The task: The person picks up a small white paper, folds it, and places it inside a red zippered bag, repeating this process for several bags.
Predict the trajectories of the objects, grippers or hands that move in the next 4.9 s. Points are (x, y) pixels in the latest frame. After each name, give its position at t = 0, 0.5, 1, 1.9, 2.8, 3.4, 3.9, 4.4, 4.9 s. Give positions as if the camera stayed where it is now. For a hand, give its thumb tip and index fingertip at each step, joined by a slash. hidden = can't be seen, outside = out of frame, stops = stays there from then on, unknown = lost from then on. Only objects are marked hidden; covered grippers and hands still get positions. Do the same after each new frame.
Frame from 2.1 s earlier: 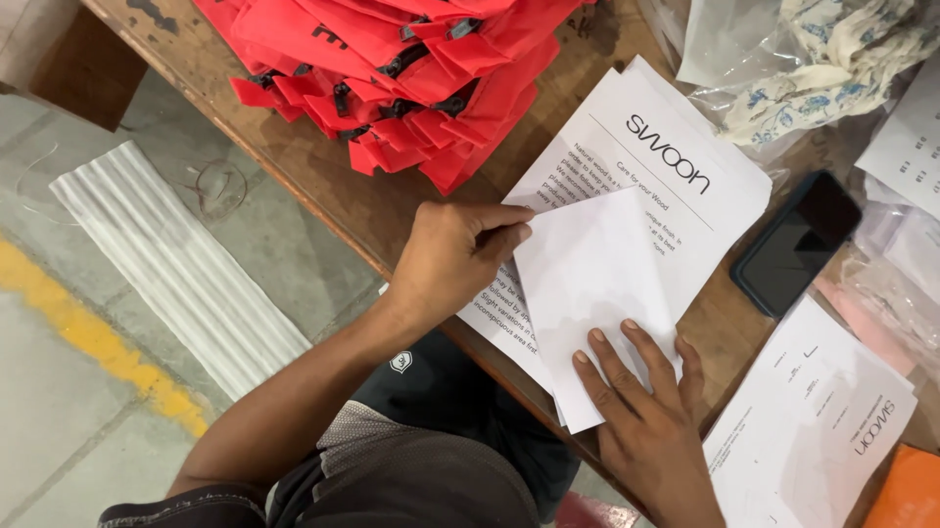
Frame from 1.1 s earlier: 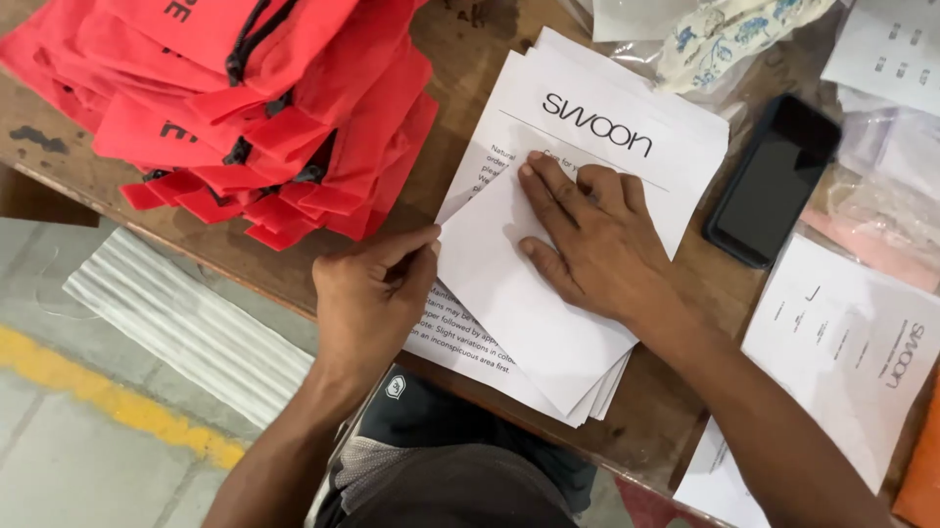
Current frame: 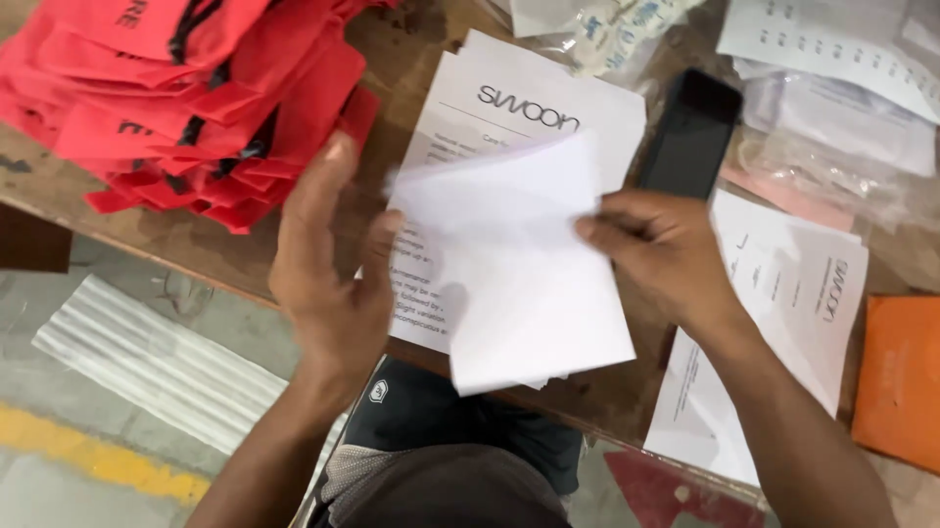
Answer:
folded white paper: (521, 264) (498, 173) (475, 199) (473, 202) (463, 208) (456, 210) (460, 204) (488, 214) (491, 216)
left hand: (397, 210)/(356, 159) (510, 308)/(509, 261) (491, 313)/(488, 286) (492, 315)/(500, 279) (472, 307)/(484, 283) (470, 306)/(482, 281) (500, 293)/(488, 282) (504, 287)/(497, 270) (502, 295)/(561, 234)
right hand: (583, 230)/(579, 221) (563, 222)/(576, 207) (564, 237)/(536, 220) (550, 240)/(539, 234) (533, 279)/(485, 246) (533, 282)/(478, 249) (522, 284)/(474, 235) (588, 266)/(579, 245) (591, 282)/(572, 247)

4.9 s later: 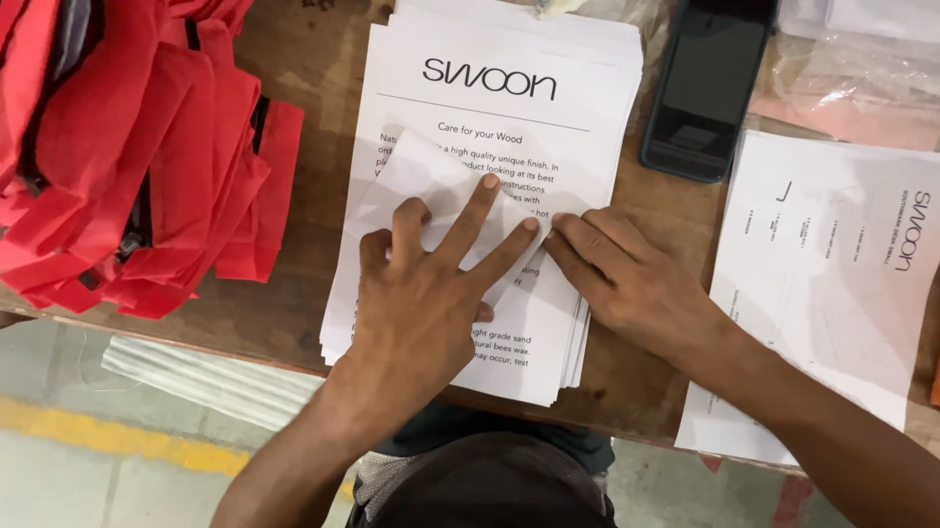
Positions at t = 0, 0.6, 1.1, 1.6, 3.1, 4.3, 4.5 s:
folded white paper: (448, 217) (434, 221) (440, 231) (458, 223) (477, 446) (604, 262) (597, 251)
red zippered HARDWARE pouch: hidden hidden (8, 98) (8, 98) (413, 159) (470, 181) (463, 196)
left hand: (476, 308)/(531, 230) (470, 314)/(462, 203) (477, 320)/(420, 201) (480, 318)/(427, 237) (425, 400)/(401, 385) (561, 286)/(555, 243) (554, 286)/(551, 246)
right hand: (584, 270)/(553, 235) (576, 267)/(523, 204) (461, 190)/(453, 170) (585, 256)/(546, 207) (495, 271)/(451, 225) (597, 280)/(573, 258) (579, 277)/(560, 267)

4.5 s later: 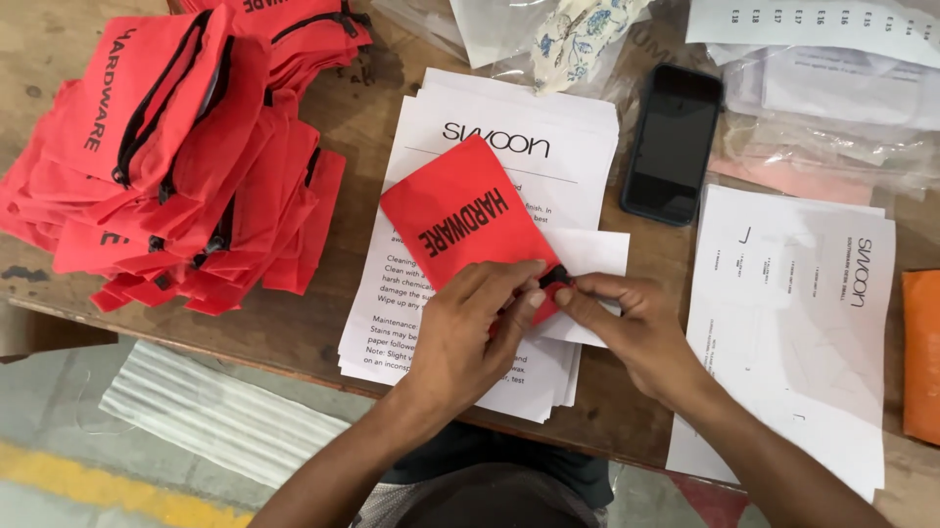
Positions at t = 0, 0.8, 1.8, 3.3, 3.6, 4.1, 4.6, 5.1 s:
folded white paper: (580, 282) (589, 270) (585, 320) (569, 337) (542, 337) (573, 329) hidden hidden
red zippered HARDWARE pouch: (470, 227) (455, 234) (425, 250) (465, 244) (448, 249) (505, 256) (519, 243) outside
white Swoon wood care sheet: (480, 257) (480, 257) (480, 257) (480, 257) (480, 257) (480, 257) (480, 257) (494, 280)
left hand: (542, 300)/(540, 267) (501, 334)/(501, 307) (475, 306)/(478, 280) (516, 339)/(536, 290) (498, 310)/(508, 281) (528, 359)/(557, 321) (524, 370)/(544, 343) (475, 350)/(479, 327)
right hand: (565, 302)/(549, 296) (570, 285)/(558, 282) (572, 362)/(579, 335) (534, 358)/(527, 322) (566, 379)/(616, 300) (536, 364)/(542, 337) (562, 347)/(561, 324) (294, 41)/outside

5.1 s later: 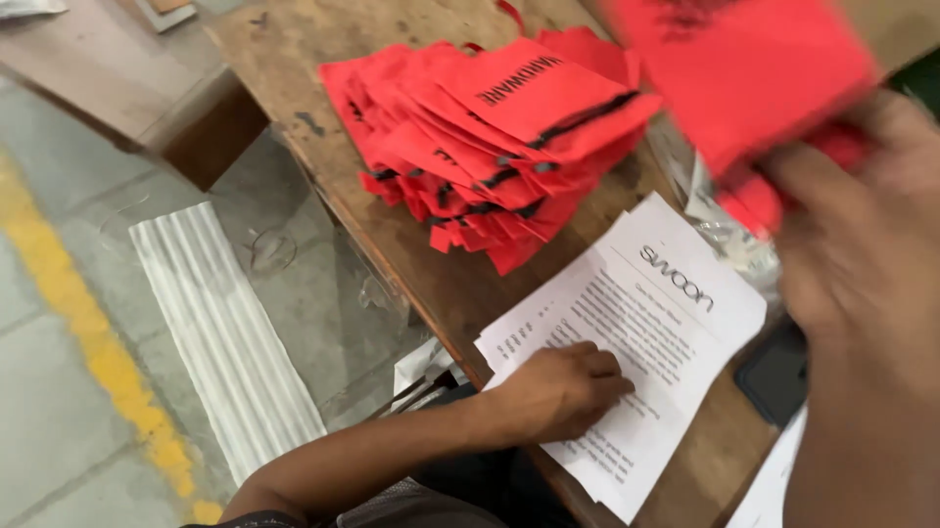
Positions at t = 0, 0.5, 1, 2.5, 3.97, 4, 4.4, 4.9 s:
red zippered HARDWARE pouch: (742, 66) hidden hidden hidden (714, 108) stops
white Swoon assembly diagram sheet: outside outside outside outside (843, 410) (839, 392) (809, 357) (816, 357)
white Swoon wood care sheet: (639, 359) (632, 349) (680, 310) (691, 338) hidden hidden hidden hidden
left hand: (608, 401)/(624, 386) (603, 410)/(627, 394) (630, 444)/(669, 407) (603, 439)/(642, 427) (740, 323)/(729, 241) (722, 314)/(723, 261) (713, 300)/(691, 233) (724, 289)/(702, 258)
right hand: (783, 150)/(792, 98) (669, 123)/(692, 126) (673, 502)/(691, 423) (843, 427)/(852, 401) (912, 472)/(921, 456) (910, 465)/(921, 450) (847, 432)/(874, 393) (840, 420)/(882, 401)

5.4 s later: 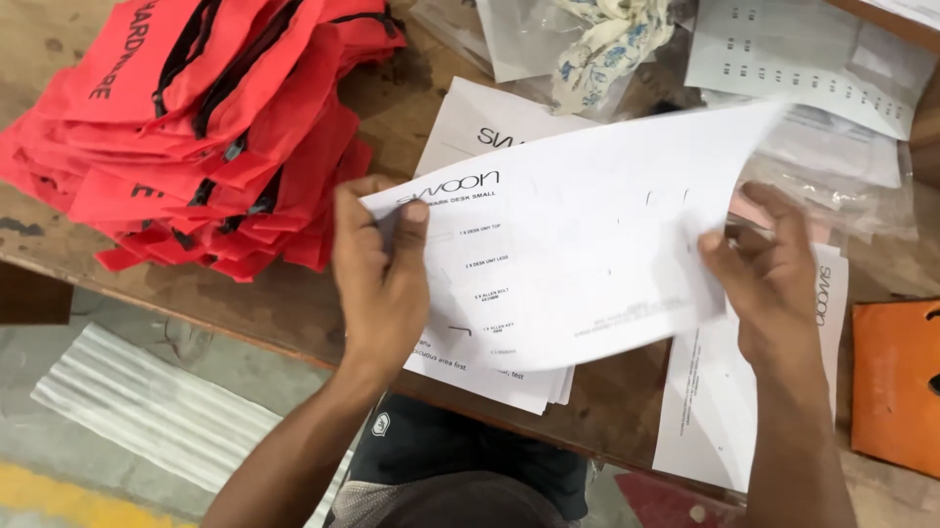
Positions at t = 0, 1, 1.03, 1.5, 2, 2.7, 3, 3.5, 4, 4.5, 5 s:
white Swoon assembly diagram sheet: (573, 242) (552, 285) (553, 285) (550, 284) (562, 280) (494, 307) (492, 306) (481, 304) (490, 301) (497, 293) (493, 267)
left hand: (418, 203)/(401, 196) (405, 271)/(414, 232) (405, 270)/(413, 231) (406, 269)/(415, 231) (409, 261)/(411, 232) (402, 275)/(403, 234) (402, 273)/(403, 235) (392, 264)/(402, 235) (405, 278)/(414, 247) (403, 265)/(414, 238) (411, 223)/(389, 187)
right hand: (716, 233)/(752, 188) (700, 264)/(702, 241) (700, 265)/(702, 242) (699, 266)/(700, 246) (687, 292)/(686, 266) (551, 378)/(504, 358) (550, 383)/(502, 356) (522, 427)/(501, 349) (494, 260)/(504, 214) (575, 414)/(592, 360) (549, 281)/(536, 263)

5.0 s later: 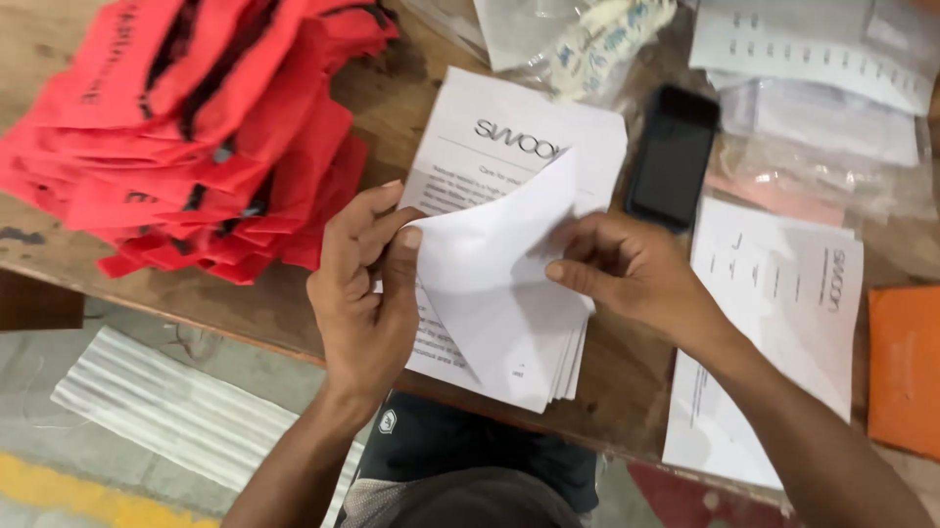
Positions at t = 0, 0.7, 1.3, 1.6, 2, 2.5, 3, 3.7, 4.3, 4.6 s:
white Swoon assembly diagram sheet: (496, 271) (515, 204) (481, 233) (473, 235) (469, 237) (472, 226) (486, 233) (486, 241) (476, 243) (489, 241)
left hand: (411, 231)/(386, 195) (525, 329)/(520, 283) (475, 342)/(481, 320) (473, 341)/(475, 321) (473, 340)/(474, 322) (503, 324)/(500, 309) (512, 312)/(567, 250) (514, 308)/(542, 252) (521, 315)/(525, 268) (513, 314)/(521, 263)
right hand: (555, 284)/(542, 265) (564, 263)/(563, 268) (549, 294)/(515, 252) (536, 305)/(496, 267) (538, 306)/(490, 271) (550, 299)/(509, 262) (585, 324)/(568, 297) (588, 324)/(563, 270) (542, 234)/(540, 215) (605, 347)/(574, 294)

